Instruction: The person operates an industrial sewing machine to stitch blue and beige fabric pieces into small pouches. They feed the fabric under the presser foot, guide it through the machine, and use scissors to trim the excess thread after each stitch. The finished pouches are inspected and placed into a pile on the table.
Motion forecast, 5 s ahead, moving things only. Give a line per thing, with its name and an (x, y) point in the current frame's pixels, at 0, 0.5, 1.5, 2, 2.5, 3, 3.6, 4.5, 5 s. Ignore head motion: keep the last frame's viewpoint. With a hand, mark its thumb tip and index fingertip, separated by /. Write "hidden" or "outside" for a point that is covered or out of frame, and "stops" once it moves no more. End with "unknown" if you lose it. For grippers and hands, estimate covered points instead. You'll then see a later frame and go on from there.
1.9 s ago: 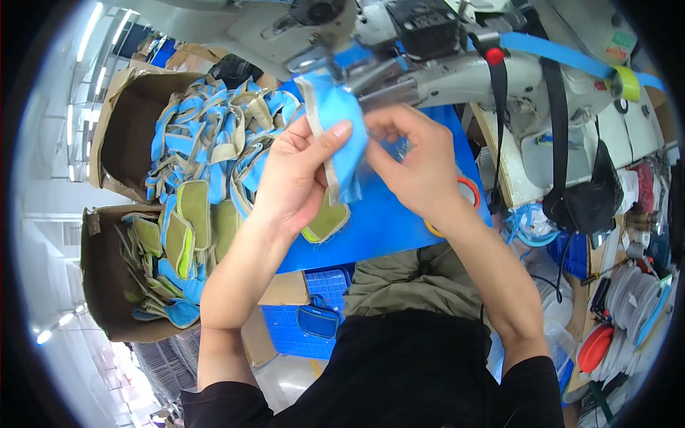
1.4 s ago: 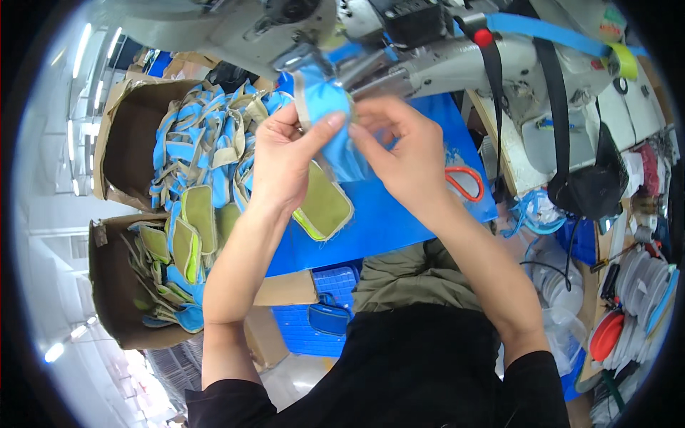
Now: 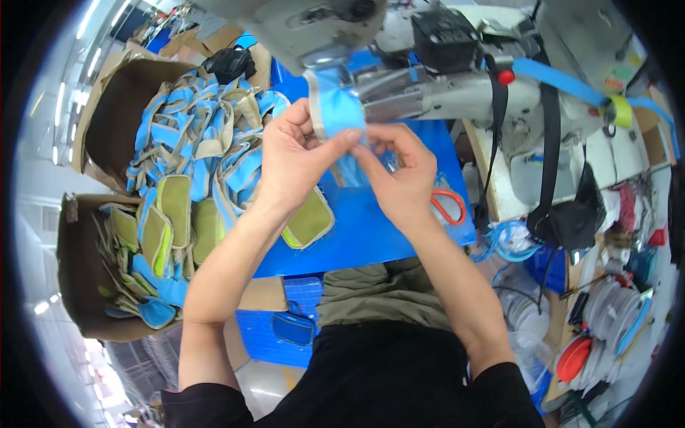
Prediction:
blue and beige fabric pouch: (341, 120) (348, 143) (349, 159) (353, 160) (352, 161) (355, 156) (359, 157) (358, 162) (354, 146)
left hand: (357, 134)/(346, 108) (358, 119)/(351, 95) (359, 114)/(343, 88) (354, 119)/(352, 111) (353, 127)/(361, 124) (364, 138)/(367, 128) (346, 135)/(352, 126) (357, 143)/(362, 133) (361, 137)/(365, 126)
right hand: (355, 152)/(365, 131) (356, 156)/(364, 138) (368, 164)/(369, 153) (367, 142)/(369, 127) (369, 134)/(365, 121) (374, 128)/(371, 116) (471, 102)/(454, 103) (364, 136)/(362, 124) (368, 128)/(363, 117)

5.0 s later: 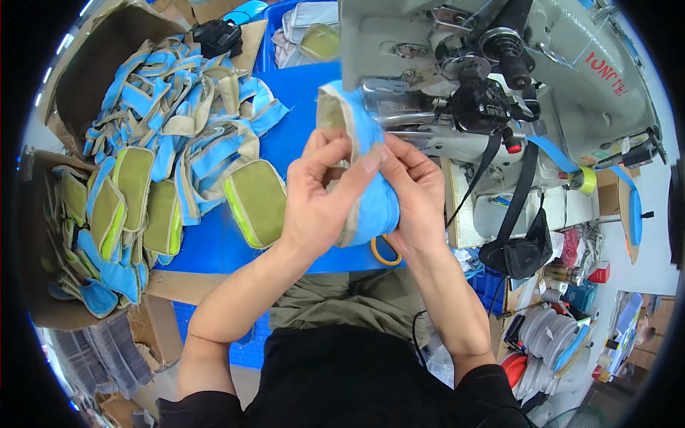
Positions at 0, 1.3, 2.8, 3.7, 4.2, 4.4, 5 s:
blue and beige fabric pouch: (362, 166) (351, 127) (300, 189) (337, 235) (351, 331) (346, 331) (345, 323)
red and yellow handled scissors: (383, 246) (383, 246) (363, 232) (394, 192) stops
left hand: (377, 162)/(377, 150) (337, 114)/(335, 137) (273, 181)/(274, 201) (344, 182)/(351, 170) (309, 313)/(333, 314) (294, 317)/(326, 323) (340, 316)/(338, 320)
right hand: (380, 152)/(373, 139) (655, 121)/(646, 115) (348, 257)/(362, 212) (366, 222)/(372, 213) (372, 282)/(385, 301) (367, 289)/(387, 302) (361, 286)/(378, 298)

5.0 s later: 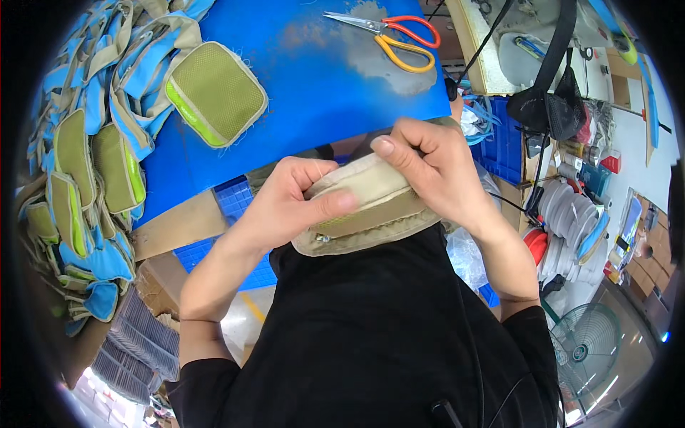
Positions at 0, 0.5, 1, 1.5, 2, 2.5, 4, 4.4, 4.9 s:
blue and beige fabric pouch: (364, 207) (363, 183) (367, 182) (369, 166) (382, 181) (375, 179) (357, 137) (357, 141) (333, 133)
left hand: (355, 197)/(352, 204) (315, 158)/(324, 177) (330, 153)/(338, 178) (364, 144)/(366, 150) (331, 163)/(363, 159) (349, 185)/(360, 181) (316, 147)/(320, 125) (321, 108)/(330, 99) (282, 82)/(267, 81)
right hand: (376, 145)/(401, 161) (405, 115)/(428, 143) (414, 109)/(431, 138) (385, 124)/(416, 144) (453, 101)/(446, 142) (433, 118)/(434, 154) (421, 121)/(436, 128) (426, 101)/(428, 113) (387, 151)/(417, 150)

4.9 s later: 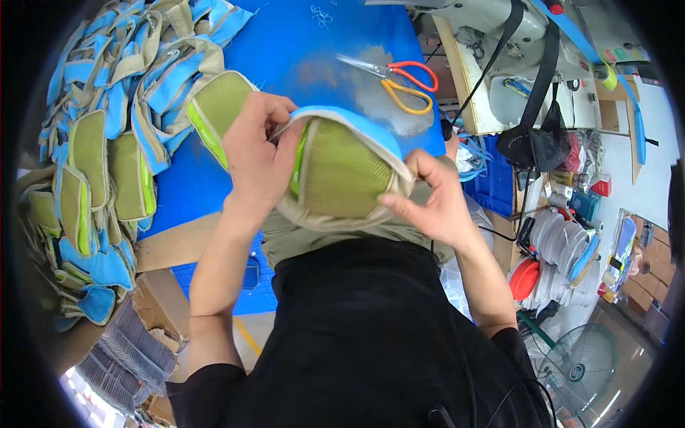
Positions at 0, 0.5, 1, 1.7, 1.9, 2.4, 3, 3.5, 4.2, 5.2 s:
blue and beige fabric pouch: (342, 169) (355, 162) (339, 154) (329, 137) (329, 135) (345, 120) (339, 129) (333, 132) (336, 135) (313, 47)
left hand: (300, 121)/(288, 118) (302, 127)/(295, 123) (292, 120)/(279, 124) (323, 102)/(287, 98) (322, 100)/(289, 94) (365, 138)/(354, 108) (350, 137)/(349, 115) (355, 142)/(347, 118) (343, 130)/(353, 125) (310, 11)/(315, 6)
right hand: (388, 186)/(414, 186) (415, 153)/(435, 168) (379, 170)/(384, 162) (352, 153)/(357, 141) (351, 151)/(358, 144) (370, 119)/(362, 114) (365, 145)/(363, 126) (363, 149)/(358, 129) (366, 137)/(365, 136) (546, 21)/(558, 3)

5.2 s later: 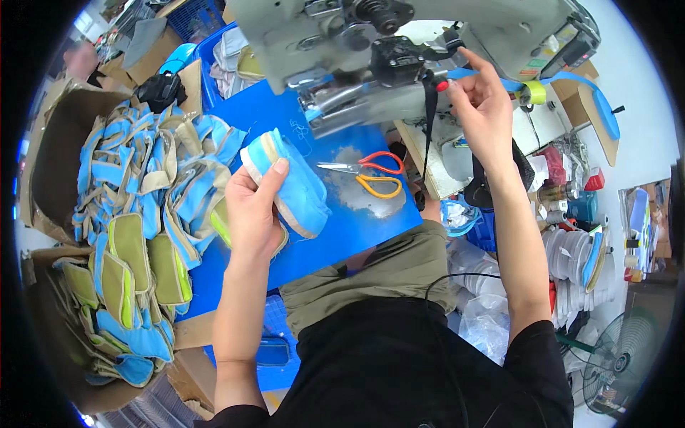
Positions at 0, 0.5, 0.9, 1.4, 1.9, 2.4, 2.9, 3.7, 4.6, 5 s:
blue and beige fabric pouch: (289, 184) (294, 175) (294, 167) (302, 161) (301, 151) (303, 148) (303, 145) stops
metal swing-away tape binder attachment: (342, 98) (341, 96) (388, 95) (379, 96) stops
left hand: (281, 160)/(284, 152) (291, 153)/(292, 145) (289, 144)/(290, 136) (294, 140)/(297, 130) (295, 113)/(292, 101) (302, 120)/(297, 102) (313, 130)/(295, 109) (312, 128)/(292, 115) (301, 136)/(289, 152) (302, 141)/(289, 157)
right hand: (454, 88)/(462, 60) (432, 44)/(422, 38) (450, 24)/(448, 23) (316, 163)/(313, 157) (318, 136)/(312, 132) (315, 145)/(315, 139) (317, 159)/(322, 151) (317, 149)/(318, 140) stops

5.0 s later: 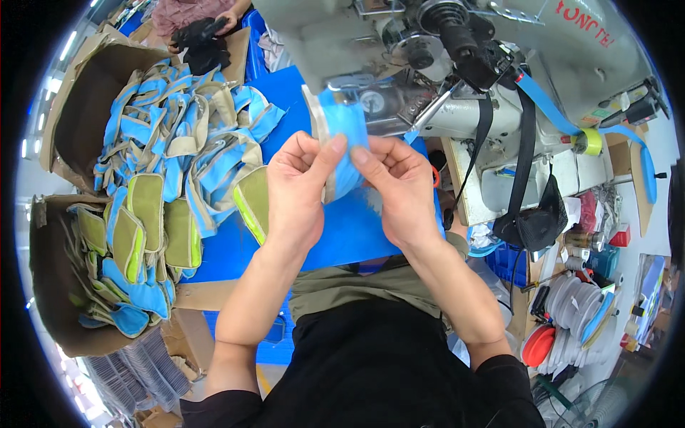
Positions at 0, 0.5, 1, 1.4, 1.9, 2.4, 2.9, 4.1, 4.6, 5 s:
blue and beige fabric pouch: (339, 141) (339, 138) (337, 132) (336, 135) (337, 133) (338, 134) (338, 136) (340, 146) (342, 153) (341, 157)
left hand: (339, 143)/(322, 158) (340, 136)/(328, 150) (337, 129)/(325, 143) (337, 125)/(325, 137) (341, 128)/(329, 131) (337, 122)/(327, 126) (337, 120)/(326, 125) (340, 124)/(328, 119) (340, 122)/(327, 117) (333, 120)/(325, 125)

